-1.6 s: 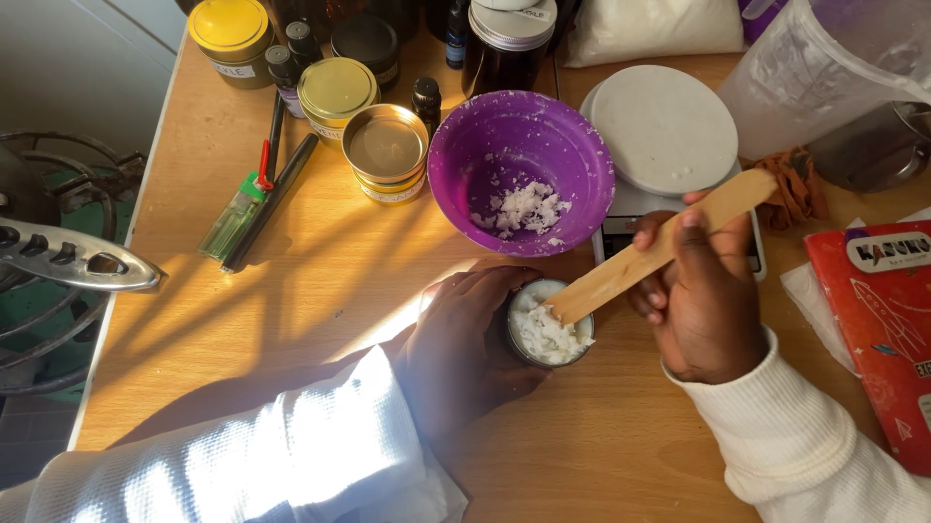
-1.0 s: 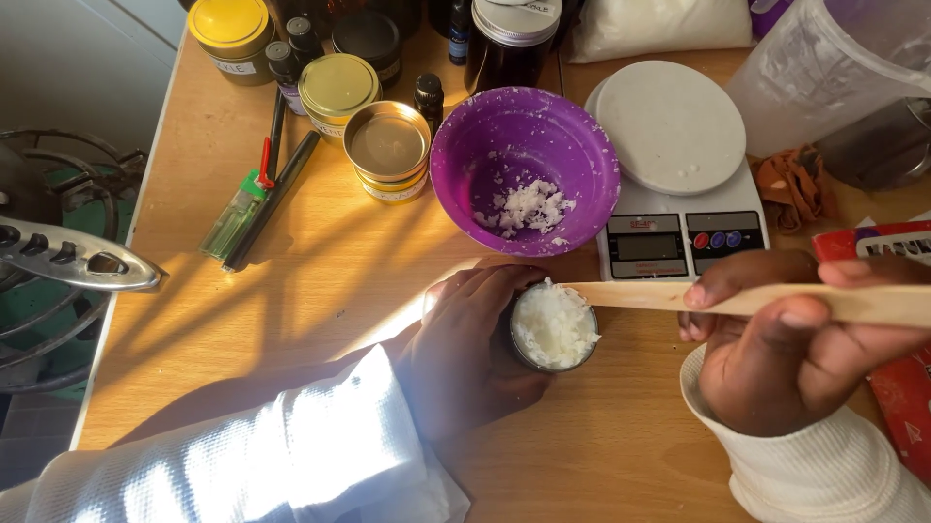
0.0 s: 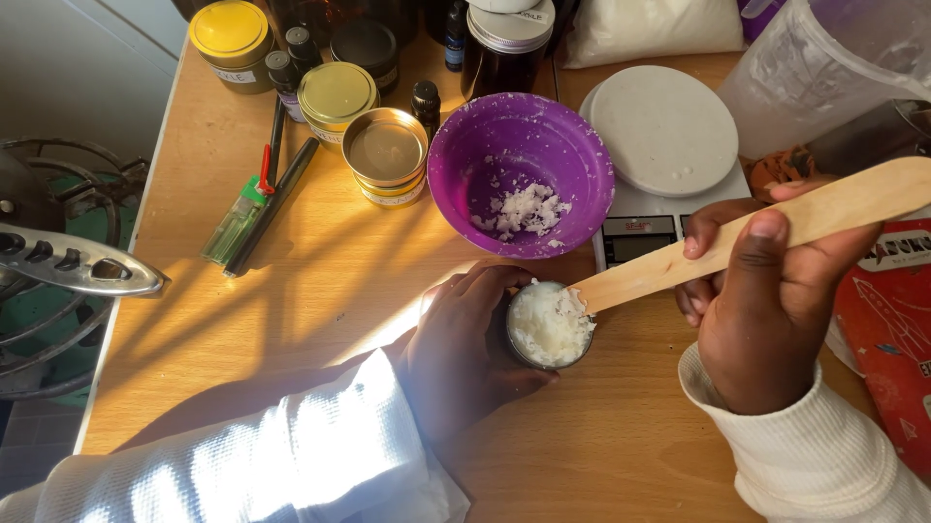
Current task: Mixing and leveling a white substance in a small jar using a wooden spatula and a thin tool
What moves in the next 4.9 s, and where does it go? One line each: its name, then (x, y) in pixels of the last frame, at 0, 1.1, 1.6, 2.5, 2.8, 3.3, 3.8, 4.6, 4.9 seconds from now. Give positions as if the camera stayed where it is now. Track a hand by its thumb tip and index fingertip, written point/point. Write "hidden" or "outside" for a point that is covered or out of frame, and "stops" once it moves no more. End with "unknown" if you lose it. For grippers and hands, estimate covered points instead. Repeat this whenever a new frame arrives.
wooden spatula: (756, 234) (678, 245) (702, 213) (670, 205) (685, 199) (738, 235) (724, 267) (723, 378) (730, 365)
left hand: (552, 386)/(529, 283) (551, 391)/(530, 278) (552, 389)/(537, 274) (574, 411)/(546, 270) (575, 411)/(547, 271) (562, 389)/(531, 270) (539, 387)/(532, 270) (533, 382)/(548, 268) (536, 390)/(545, 264)
right hand: (767, 211)/(781, 203) (719, 206)/(713, 203) (756, 192)/(752, 192) (745, 182)/(699, 191) (769, 176)/(717, 186) (821, 209)/(776, 196) (794, 266)/(746, 245) (780, 422)/(726, 380) (781, 413)/(730, 366)

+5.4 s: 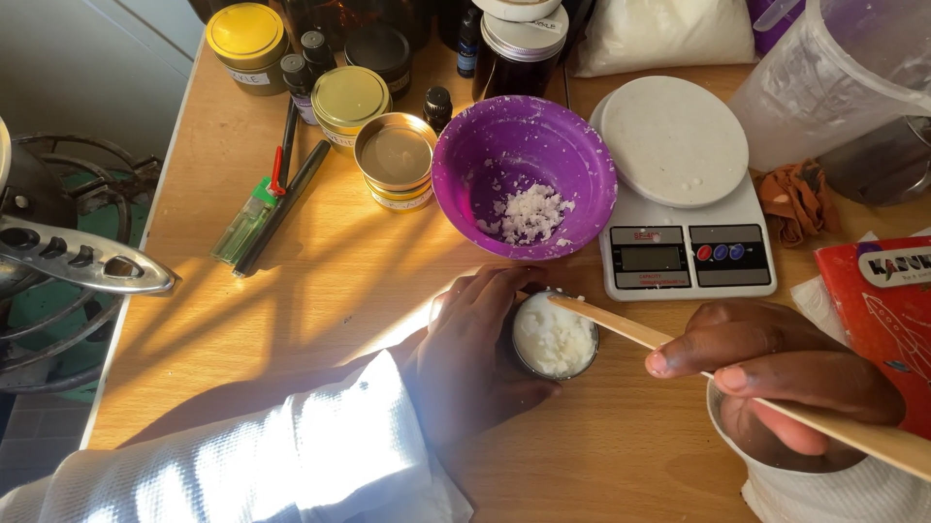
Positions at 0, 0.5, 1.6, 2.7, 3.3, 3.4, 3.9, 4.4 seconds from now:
wooden spatula: (745, 382) (748, 364) (746, 321) (751, 257) (737, 262) (738, 259) (719, 247) (744, 275)
right hand: (790, 424)/(744, 382) (839, 412)/(786, 356) (829, 347)/(790, 304) (831, 236)/(777, 211) (840, 259)/(809, 225) (832, 257)/(804, 225) (788, 233)/(762, 210) (820, 278)/(803, 250)

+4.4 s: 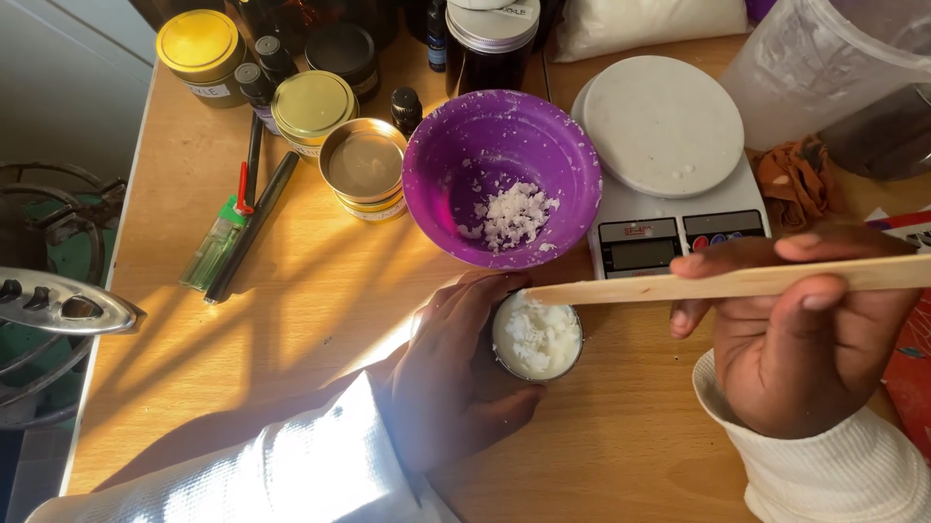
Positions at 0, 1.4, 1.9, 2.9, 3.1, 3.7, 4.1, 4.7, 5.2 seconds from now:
wooden spatula: (735, 283) (747, 280) (742, 305) (737, 312) (742, 289) (754, 294) (754, 260) (699, 245) (671, 254)
right hand: (819, 287)/(799, 253) (840, 273)/(864, 200) (826, 303)/(833, 240) (818, 320)/(824, 261) (830, 293)/(826, 234) (834, 284)/(847, 245) (813, 227)/(830, 212) (733, 212)/(731, 203) (712, 213)/(706, 204)

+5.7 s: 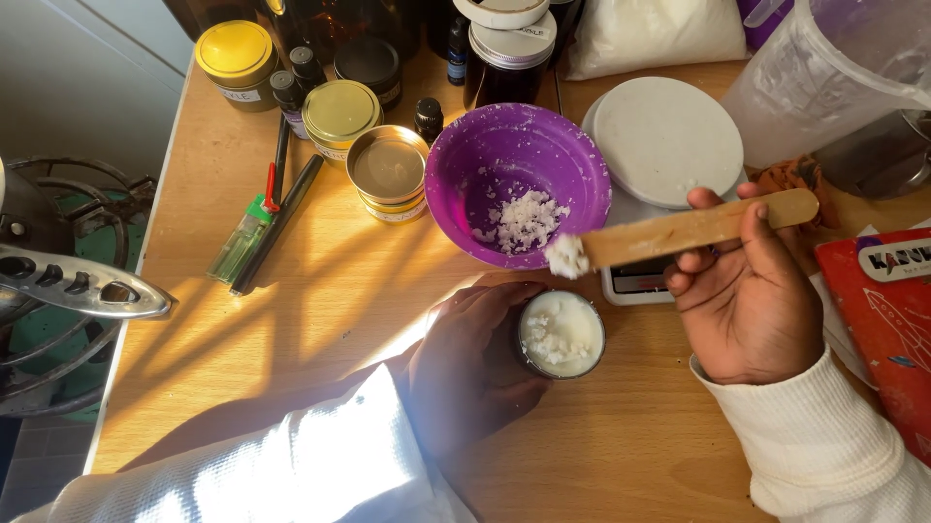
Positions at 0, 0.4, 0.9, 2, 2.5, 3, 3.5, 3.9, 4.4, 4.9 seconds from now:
wooden spatula: (689, 230) (689, 212) (696, 213) (738, 283) (742, 284) (740, 294) (737, 297) (735, 294) (733, 303) (737, 290)
small glass jar of white wax: (560, 336) (559, 335) (559, 335) (559, 336) (559, 336) (553, 346) (542, 339) (546, 336) (548, 334) (554, 331)
left hand: (543, 386)/(540, 288) (557, 408)/(548, 286) (557, 408)/(533, 284) (544, 391)/(532, 287) (546, 393)/(530, 283) (548, 413)/(546, 284) (533, 396)/(541, 287) (539, 390)/(532, 280) (536, 386)/(521, 284) (534, 380)/(531, 281)
right hand: (754, 208)/(745, 196) (788, 201)/(730, 206) (805, 197)/(750, 205) (861, 275)/(769, 262) (872, 267)/(781, 258) (879, 297)/(780, 276) (860, 308)/(772, 285) (860, 318)/(779, 282) (853, 307)/(762, 286) (838, 297)/(795, 272)

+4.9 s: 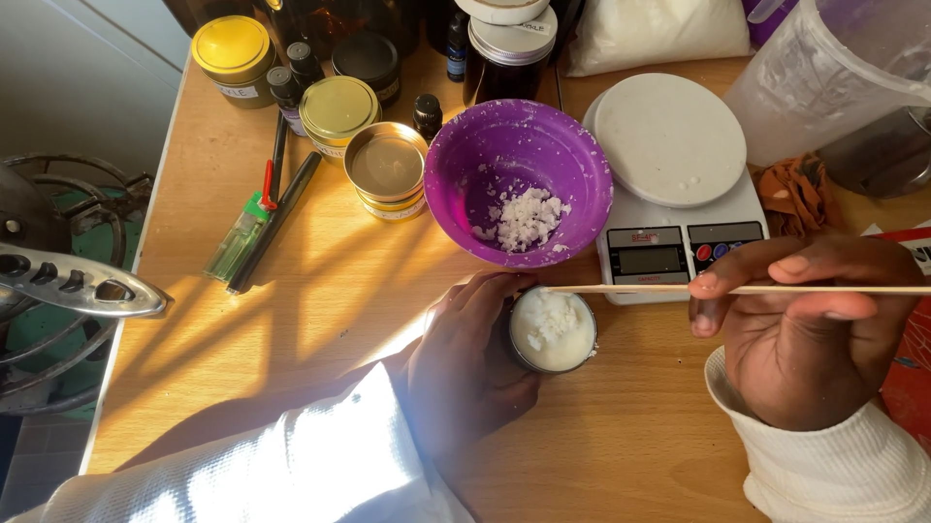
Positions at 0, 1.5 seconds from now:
wooden spatula: (739, 289) (690, 255)
right hand: (843, 297)/(798, 271) (735, 218)/(718, 222)

